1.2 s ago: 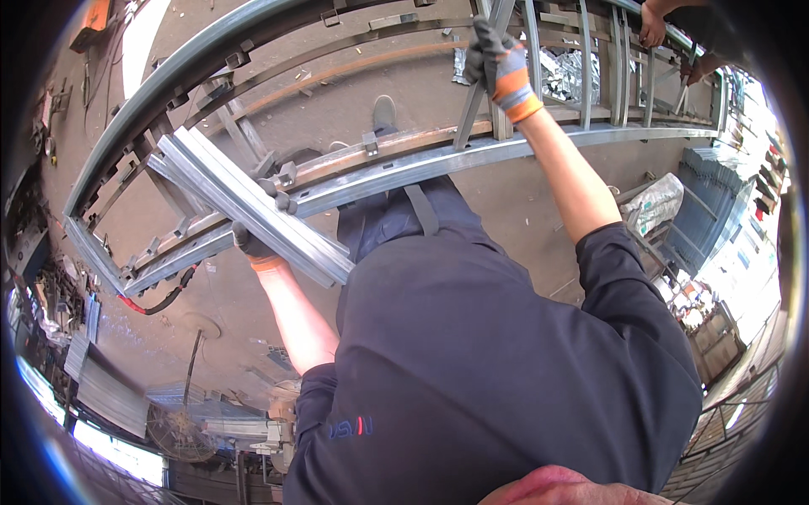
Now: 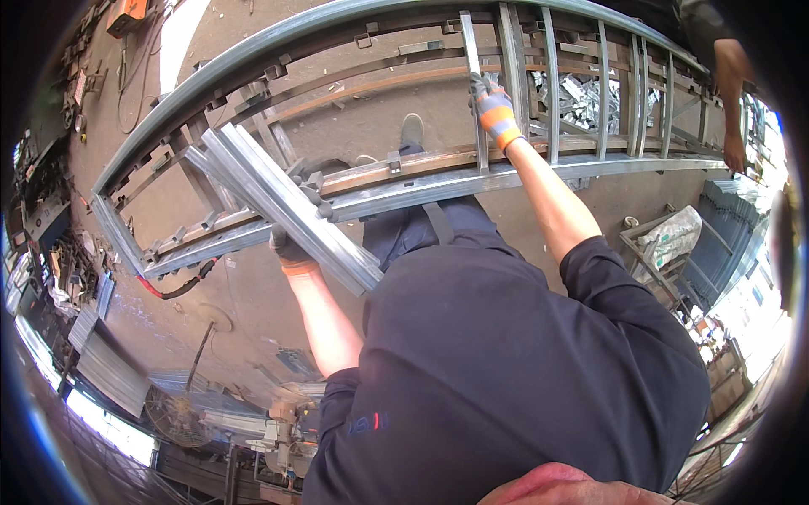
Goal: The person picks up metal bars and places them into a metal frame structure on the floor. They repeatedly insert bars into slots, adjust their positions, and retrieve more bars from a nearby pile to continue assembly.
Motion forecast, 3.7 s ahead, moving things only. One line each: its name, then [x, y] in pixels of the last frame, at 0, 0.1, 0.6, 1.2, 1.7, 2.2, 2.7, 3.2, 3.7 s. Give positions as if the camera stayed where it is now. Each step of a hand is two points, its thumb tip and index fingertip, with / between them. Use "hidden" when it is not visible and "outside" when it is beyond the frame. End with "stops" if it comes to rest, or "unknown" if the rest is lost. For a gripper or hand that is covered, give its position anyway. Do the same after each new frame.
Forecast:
bundle of galvanized metal bars: [286, 208] [285, 209] [286, 174] [269, 202] [261, 215] [262, 214] stops
galvanized metal bar: hidden hidden hidden [435, 123] [415, 109] [404, 102] [448, 108] stops
galvanized metal bar: hidden hidden hidden hidden hidden hidden [428, 92] [460, 133] [484, 145]
left hand: [274, 230]/[298, 177] [274, 229]/[298, 177] [269, 201]/[299, 145] [256, 221]/[278, 176] [250, 233]/[265, 188] [249, 231]/[269, 188] [249, 230]/[268, 186] [249, 230]/[269, 186] [253, 221]/[277, 183]
right hand: [473, 74]/[472, 86] [468, 66]/[470, 75] [326, 225]/[344, 195] [418, 161]/[413, 140] [412, 130]/[415, 121] [405, 123]/[416, 125] [415, 103]/[415, 96] [416, 156]/[415, 143] [429, 167]/[428, 154]

